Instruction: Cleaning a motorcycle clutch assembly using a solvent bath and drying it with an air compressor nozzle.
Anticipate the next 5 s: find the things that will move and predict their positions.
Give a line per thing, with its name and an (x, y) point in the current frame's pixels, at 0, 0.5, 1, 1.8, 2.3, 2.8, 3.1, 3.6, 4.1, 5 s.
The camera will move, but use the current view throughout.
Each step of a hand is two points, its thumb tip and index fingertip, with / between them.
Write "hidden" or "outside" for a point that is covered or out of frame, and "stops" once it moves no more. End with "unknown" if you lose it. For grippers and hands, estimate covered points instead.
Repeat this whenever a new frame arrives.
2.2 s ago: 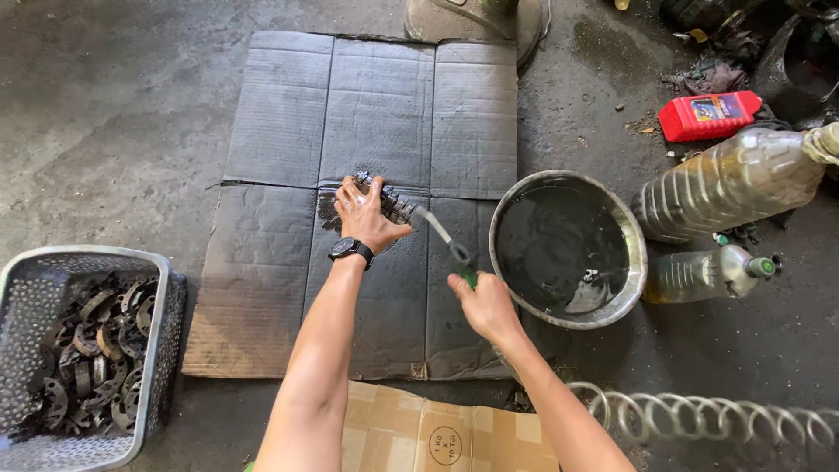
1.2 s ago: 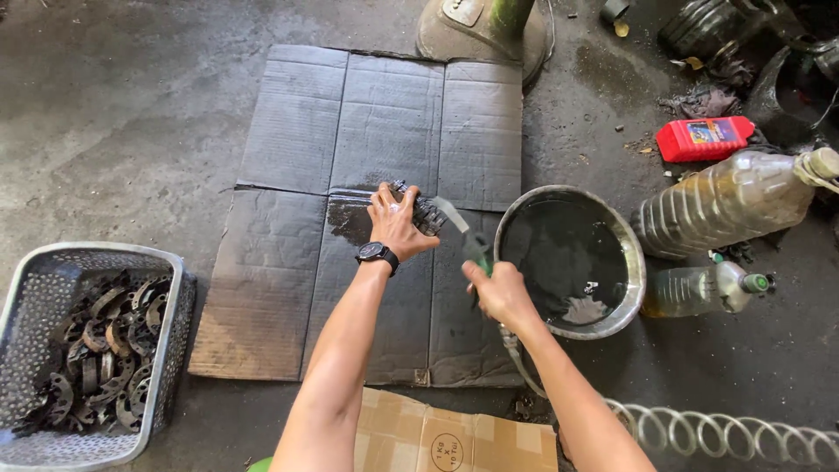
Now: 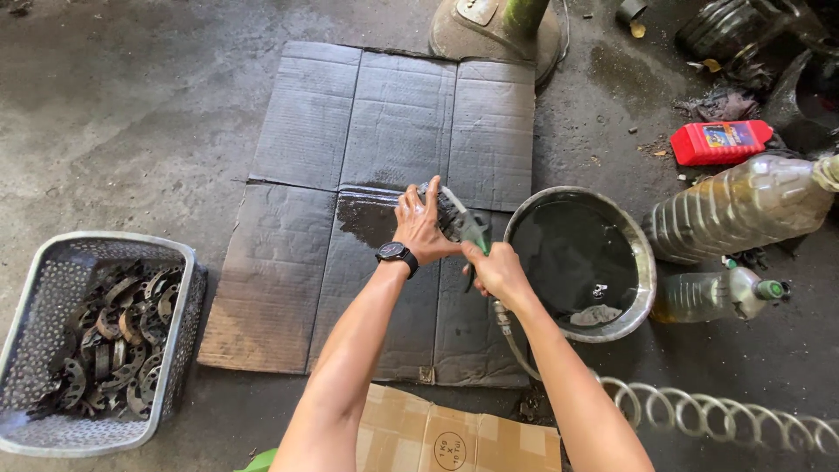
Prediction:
dark metal clutch parts stack: (439, 212) (430, 208) (414, 204) (402, 201) (407, 200) (416, 203) (417, 205) (412, 205) (395, 215) (397, 206)
green air blow gun with coiled hose: (473, 232) (485, 240) (499, 262) (469, 283) (453, 263) (438, 261) (441, 271) (477, 271) (466, 274) (454, 284)
left hand: (466, 251)/(432, 175) (446, 238)/(419, 179) (431, 234)/(402, 178) (423, 211)/(387, 180) (428, 202)/(388, 186) (432, 196)/(395, 187) (435, 195)/(397, 188) (428, 199)/(387, 188) (412, 185)/(404, 205) (412, 172)/(409, 196)
right hand: (459, 248)/(470, 277) (471, 262)/(484, 290) (487, 283)/(502, 298) (465, 299)/(489, 299) (444, 283)/(468, 288) (434, 275)/(458, 281) (441, 284)/(465, 287) (464, 292)/(486, 299) (464, 288)/(486, 283) (451, 300)/(469, 295)

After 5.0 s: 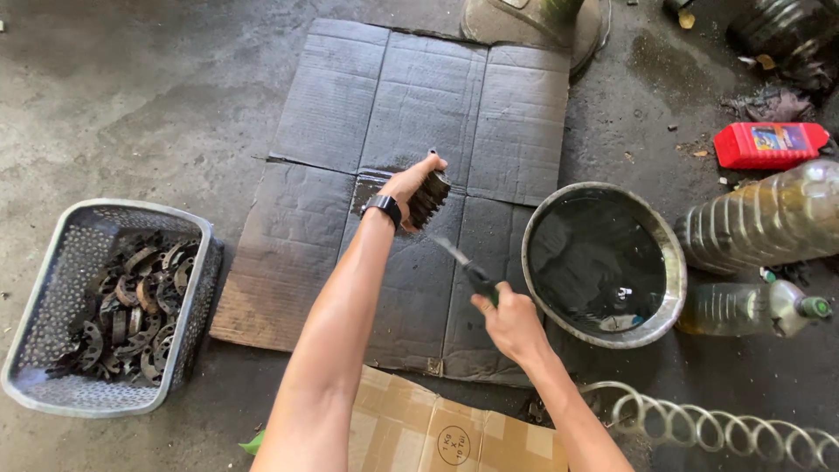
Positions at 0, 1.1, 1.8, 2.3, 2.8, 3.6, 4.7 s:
dark metal clutch parts stack: (426, 197) (423, 224) (424, 213) (415, 203) stops
green air blow gun with coiled hose: (480, 281) (498, 261) (489, 254) (488, 261) (476, 276) stops
left hand: (444, 163)/(438, 187) (441, 223)/(437, 203) (433, 202)/(432, 189) (416, 179)/(418, 193) (412, 175)/(422, 195) (415, 182)/(418, 200) (413, 173)/(421, 196)
right hand: (476, 296)/(495, 293) (493, 280)/(513, 283) (478, 272)/(497, 282) (480, 278)/(497, 283) (472, 287)/(496, 292) stops

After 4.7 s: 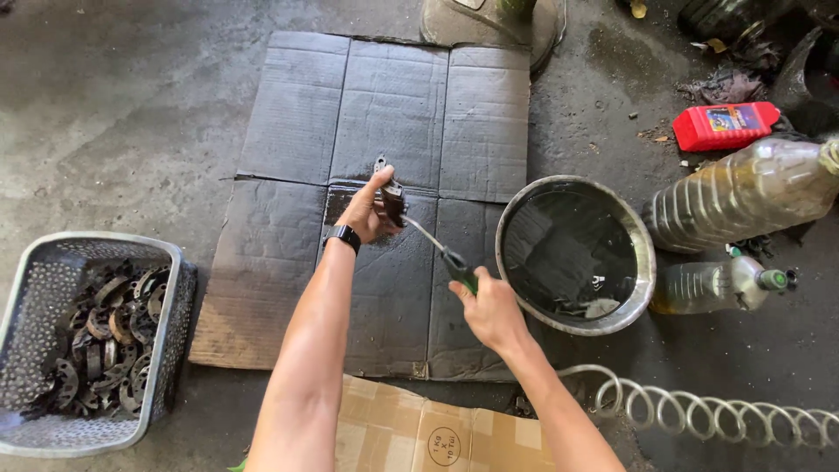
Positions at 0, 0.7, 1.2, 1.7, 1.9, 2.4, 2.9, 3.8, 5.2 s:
dark metal clutch parts stack: (391, 195) (457, 180) (550, 235) (569, 249) (568, 254) (568, 253) (563, 254) (558, 253) (575, 261)
green air blow gun with coiled hose: (458, 267) (501, 355) stops
small clear squirt bottle with green cap: (717, 286) (717, 286) (708, 282) (701, 299) (726, 298) (745, 297) (751, 307) (770, 331) (766, 310)
left hand: (385, 172)/(395, 194) (474, 184)/(461, 154) (561, 246)/(549, 204) (572, 279)/(566, 206) (569, 286)/(569, 210) (568, 289)/(569, 211) (567, 289)/(564, 213) (564, 284)/(558, 213) (582, 293)/(570, 219)
right hand: (451, 284)/(472, 285) (521, 345)/(519, 330) (676, 281)/(694, 281) (692, 310)/(682, 267) (703, 298)/(699, 264) (719, 295)/(716, 260) (724, 302)/(720, 277) (747, 325)/(738, 301) (734, 303)/(732, 283)

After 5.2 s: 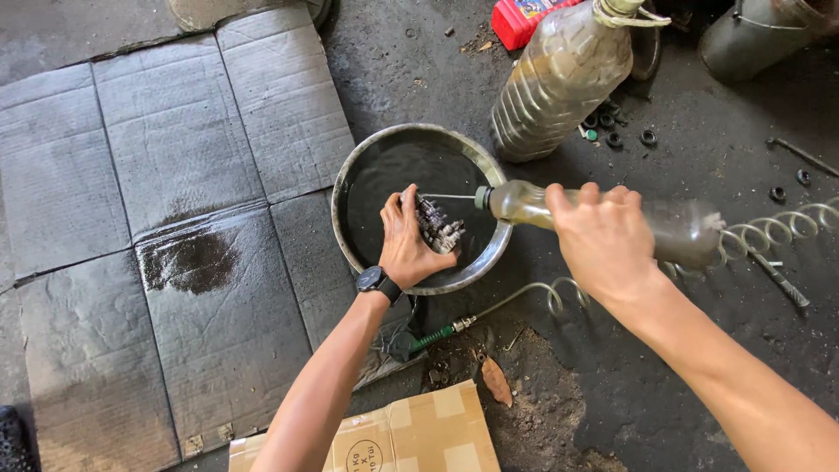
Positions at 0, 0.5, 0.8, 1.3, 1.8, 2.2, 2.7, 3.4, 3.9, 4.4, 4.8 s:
dark metal clutch parts stack: (434, 224) (426, 221) (442, 225) (414, 223) (412, 224) (412, 222) (417, 218) (408, 209) (424, 181) (448, 143) (447, 154)
small clear squirt bottle with green cap: (599, 219) (610, 254) (607, 237) (613, 250) (610, 245) (610, 256) (616, 264) (624, 268) (574, 208) (557, 193) (565, 182)
left hand: (453, 253)/(411, 183) (446, 246)/(398, 185) (458, 257)/(418, 188) (434, 222)/(404, 193) (417, 222)/(415, 197) (414, 216)/(417, 200) (424, 190)/(404, 201) (432, 201)/(390, 191) (444, 207)/(413, 144) (469, 189)/(441, 97) (467, 194)/(436, 109)
right hand: (576, 218)/(567, 198) (595, 251)/(574, 228) (592, 239)/(575, 213) (590, 251)/(572, 224) (585, 247)/(572, 226) (582, 253)/(572, 237) (585, 267)/(571, 237) (600, 264)/(581, 237) (555, 241)/(567, 205) (541, 211)/(551, 200) (449, 344)/(444, 324)

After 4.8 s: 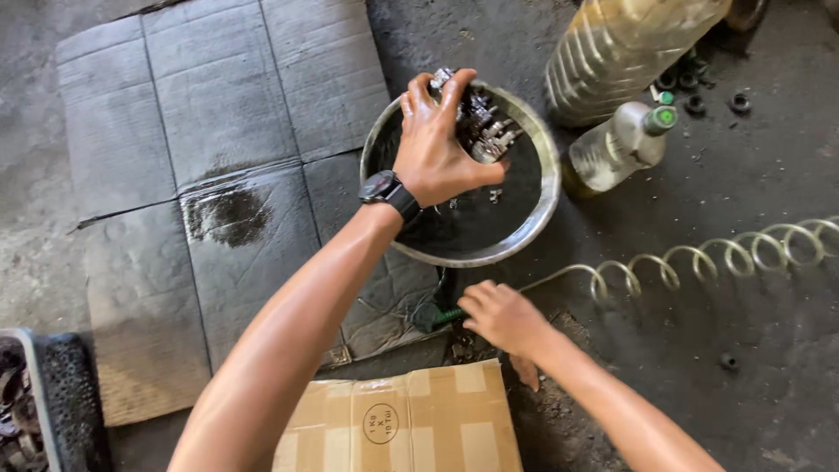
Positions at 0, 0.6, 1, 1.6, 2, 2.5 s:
dark metal clutch parts stack: (477, 121) (464, 130) (454, 113) (377, 105) (262, 166) (257, 177)
green air blow gun with coiled hose: (427, 316) (418, 334) (387, 317) (397, 300) (374, 260) (319, 248)
left hand: (497, 168)/(468, 68) (487, 179)/(457, 79) (486, 149)/(435, 68) (407, 125)/(353, 80) (294, 192)/(233, 132) (295, 200)/(232, 148)
right hand: (468, 326)/(464, 305) (432, 343)/(442, 326) (393, 342)/(382, 330) (405, 310)/(389, 316) (399, 262)/(383, 276) (343, 254)/(366, 272)

